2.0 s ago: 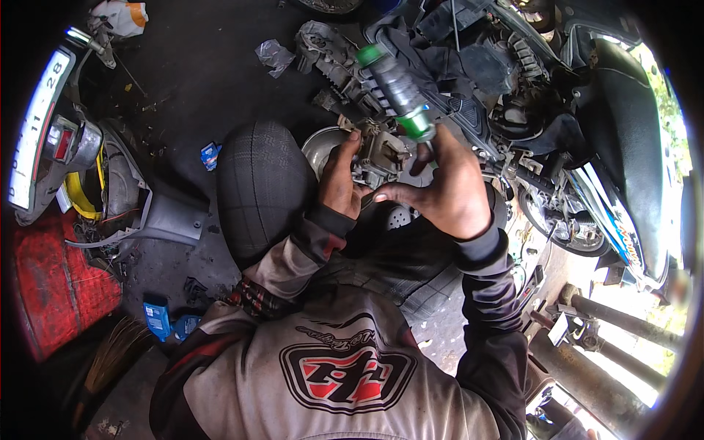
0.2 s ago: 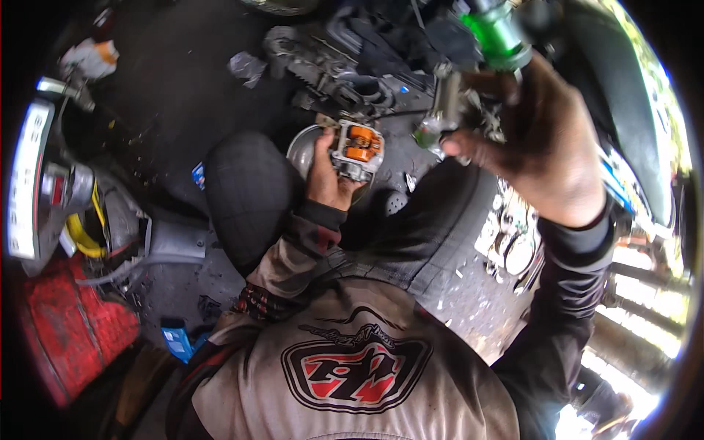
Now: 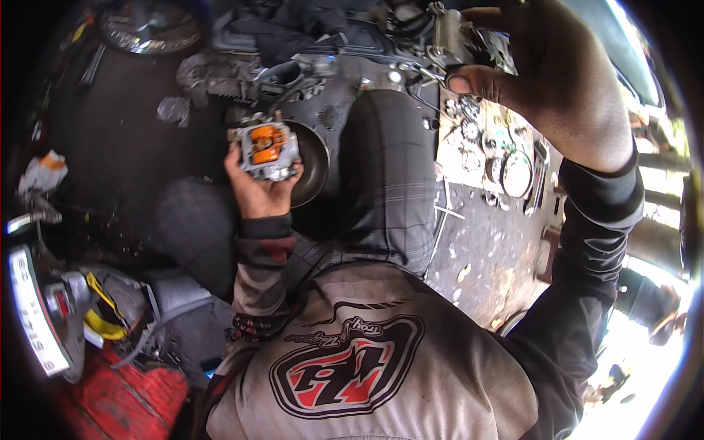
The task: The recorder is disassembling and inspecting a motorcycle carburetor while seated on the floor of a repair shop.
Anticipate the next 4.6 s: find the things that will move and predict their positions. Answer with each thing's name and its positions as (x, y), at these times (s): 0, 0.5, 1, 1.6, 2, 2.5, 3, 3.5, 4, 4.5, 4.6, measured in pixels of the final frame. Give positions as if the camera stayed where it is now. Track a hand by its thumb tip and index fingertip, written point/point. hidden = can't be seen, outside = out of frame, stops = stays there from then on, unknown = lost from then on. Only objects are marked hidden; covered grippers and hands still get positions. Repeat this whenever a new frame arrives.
silver carburetor body with black cable: (267, 150) (251, 166) (248, 162) (245, 156) (260, 131) (251, 134) (287, 164) (316, 186) (309, 121) (306, 164) (312, 166)
green and black screwdriver: (427, 59) (484, 125) (455, 142) (432, 171) (459, 170) (519, 169) (539, 163) (347, 130) (372, 98) (446, 197) (447, 219)
metal carburetor float bowl: (460, 41) (485, 157) (454, 163) (454, 164) hidden hidden hidden hidden hidden hidden hidden
orange carburetor float: (265, 144) (237, 160) (228, 159) (225, 151) (254, 121) (250, 126) (287, 164) (320, 184) (321, 110) (313, 160) (318, 161)
left hand: (229, 147)/(263, 129) (219, 156)/(258, 138) (213, 154)/(255, 138) (207, 147)/(257, 127) (218, 123)/(265, 105) (200, 129)/(248, 102) (230, 130)/(278, 112) (276, 136)/(310, 131) (240, 128)/(294, 107) (268, 149)/(279, 146) (271, 148)/(282, 147)
right hand: (469, 80)/outside (472, 164)/(492, 152) (442, 166)/(459, 163) (418, 194)/(433, 193) (422, 201)/(419, 197) (515, 180)/(497, 159) (556, 181)/(539, 130) (355, 233)/(325, 143) (313, 162)/(348, 106) (437, 221)/(447, 162) (442, 234)/(445, 190)

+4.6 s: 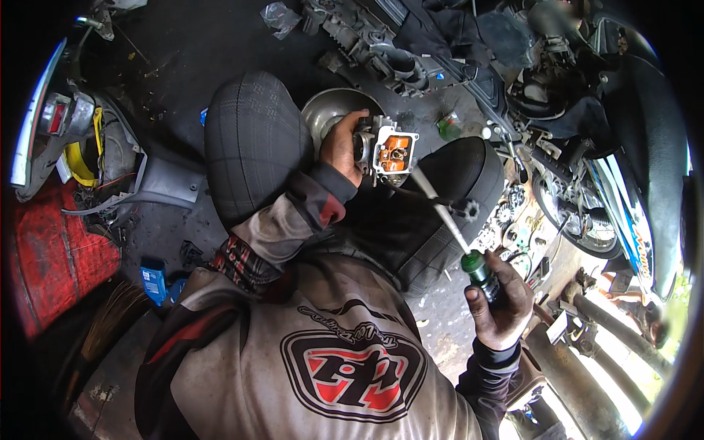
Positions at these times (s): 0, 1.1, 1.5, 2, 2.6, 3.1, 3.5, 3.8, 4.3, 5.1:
silver carburetor body with black cable: (386, 153) (393, 159) (383, 186) (391, 188) (383, 189) (388, 184) (385, 152) (378, 116) (356, 87) (353, 84)
green and black screwdriver: (481, 275) (474, 271) (461, 301) (436, 307) (428, 295) (462, 260) (522, 171) (521, 56) outside outside
orange carburetor float: (394, 153) (403, 163) (396, 195) (401, 200) (392, 203) (398, 191) (395, 151) (392, 112) (364, 77) (359, 73)
left hand: (363, 112)/(372, 118) (368, 116)/(382, 121) (363, 143)/(376, 144) (369, 146)/(384, 152) (375, 160)/(378, 151) (358, 142)/(370, 151) (355, 125)/(379, 128) (349, 87)/(384, 91) (332, 56)/(373, 61) (335, 71)/(363, 63)
right hand: (470, 284)/(493, 252) (464, 279)/(477, 250) (479, 291)/(458, 275) (455, 287)/(423, 282) (439, 292)/(434, 282) (465, 279)/(474, 252) (498, 192)/(519, 130) (473, 86)/(483, 47) (411, 39)/outside (389, 42)/(391, 26)

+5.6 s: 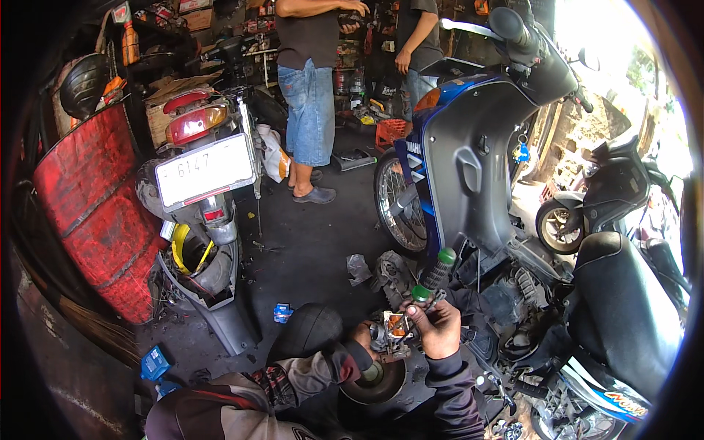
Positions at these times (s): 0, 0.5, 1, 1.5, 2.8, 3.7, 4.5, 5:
silver carburetor body with black cable: (393, 332) (390, 329) (391, 334) (390, 332) (391, 323) (383, 320) (385, 336) (384, 350)
green and black screwdriver: (433, 276) (430, 261) (446, 265) (445, 268) (505, 330) (481, 367) (465, 338) (395, 307)
orange carburetor float: (397, 326) (394, 322) (397, 327) (395, 325) (399, 318) (391, 314) (390, 336) (394, 350)
left hand: (380, 321)/(402, 322) (379, 319)/(400, 319) (379, 322)/(397, 324) (380, 320)/(395, 322) (366, 316)/(375, 314) (364, 315)/(369, 310) (364, 317)/(380, 316) (379, 329)/(391, 333)
right hand: (407, 311)/(411, 303) (410, 303)/(413, 295) (412, 305)/(414, 299) (407, 308)/(414, 304) (452, 336)/(449, 342) (435, 351)/(435, 348) (421, 360)/(432, 350) (397, 360)/(396, 334)

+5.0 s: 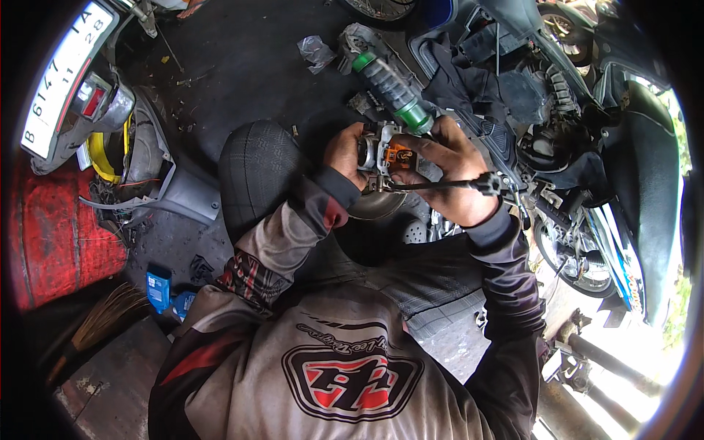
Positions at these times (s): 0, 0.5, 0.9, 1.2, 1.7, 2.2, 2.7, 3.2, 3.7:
silver carburetor body with black cable: (381, 155) (381, 155) (383, 156) (383, 156) (379, 148) (361, 139) (365, 84) (458, 51) (562, 95)
green and black screwdriver: (393, 93) (373, 98) (368, 104) (363, 105) (430, 60) (402, 117) (374, 145) (358, 162) hidden
orange carburetor float: (399, 157) (400, 159) (404, 158) (403, 156) (461, 127) (416, 158) hidden hidden hidden
left hand: (366, 125)/(385, 128) (370, 124)/(386, 129) (371, 125)/(388, 129) (371, 125)/(387, 128) (353, 119)/(371, 119) (325, 118)/(355, 108) (322, 61)/(366, 68) outside/(457, 21) outside/(549, 20)
right hand: (411, 177)/(404, 137) (409, 173)/(403, 140) (412, 173)/(405, 136) (411, 167)/(405, 138) (467, 147)/(465, 114) (415, 170)/(416, 155) (371, 180)/(374, 181) (349, 181)/(360, 182) (354, 178)/(363, 178)

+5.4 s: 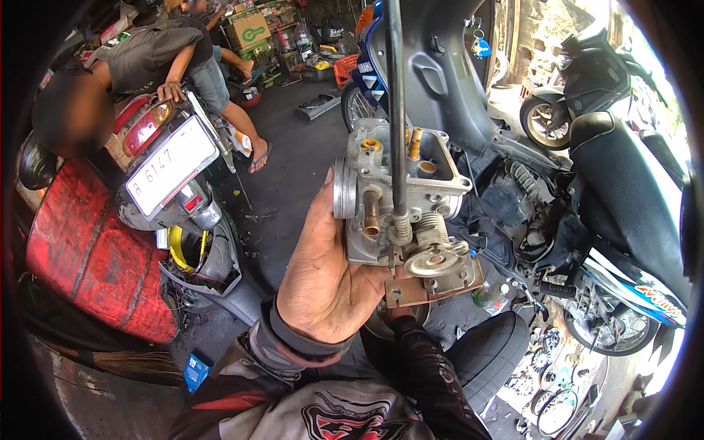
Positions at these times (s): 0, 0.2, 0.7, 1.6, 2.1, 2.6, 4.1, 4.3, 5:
silver carburetor body with black cable: (403, 198) (410, 196) (396, 194) (378, 205) (336, 208) (365, 236) (409, 287) (413, 290) (434, 305)
green and black screwdriver: hidden hidden hidden (380, 289) (523, 267) (505, 378) (501, 359) stops
long yellow-handled screwdriver: hidden hidden hidden hidden hidden (477, 357) (534, 326) (555, 335) (533, 306)
left hand: (310, 185)/(389, 171) (333, 180)/(396, 172) (318, 180)/(383, 164) (322, 181)/(373, 168) (314, 198)/(352, 191) (356, 225)/(384, 234) (387, 261)/(401, 264) (390, 260)/(409, 267) (419, 272)/(436, 284)
right hand: (387, 307)/(390, 305) (389, 310)/(391, 309) (387, 308)/(389, 310) (384, 303)/(391, 300) (519, 316)/(527, 298) (499, 391)/(507, 384) (608, 313)/(601, 311) (627, 324)/(633, 307) (633, 285)/(629, 283)

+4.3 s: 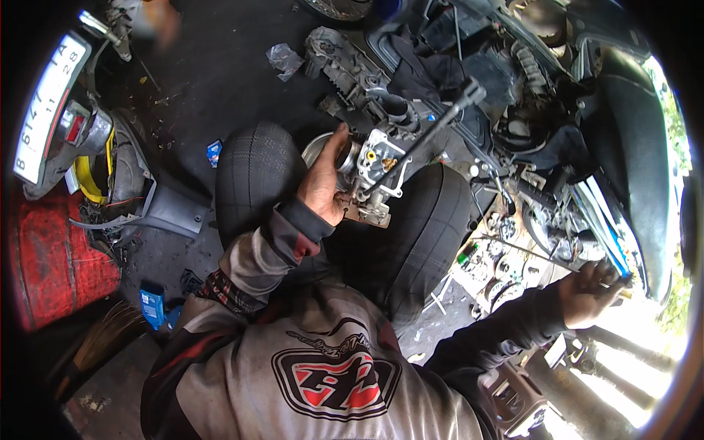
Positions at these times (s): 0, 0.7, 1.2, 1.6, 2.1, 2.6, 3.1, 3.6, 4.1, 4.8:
silver carburetor body with black cable: (375, 172) (402, 190) (411, 195) (412, 196) (410, 196) (401, 191) (407, 203) stops
long yellow-handled screwdriver: (544, 258) (553, 242) (548, 238) (542, 234) (542, 236) (542, 244) (524, 276) (524, 283) (521, 278) (551, 214)
left hand: (341, 130)/(369, 139) (383, 146)/(402, 162) (393, 149)/(406, 159) (393, 151)/(407, 165) (390, 151)/(407, 163) (379, 147)/(398, 162) (380, 158)/(400, 172) (387, 160)/(405, 172) (389, 160)/(404, 171) (397, 156)/(416, 172)
right hand: (615, 284)/(623, 268) (657, 285)/(654, 279) (650, 283)/(647, 274) (647, 276)/(641, 271) (647, 277)/(634, 277) (652, 320)/(644, 312) (645, 341)/(623, 360) (648, 342)/(618, 348) (640, 333)/(612, 339) (678, 297)/(644, 294)

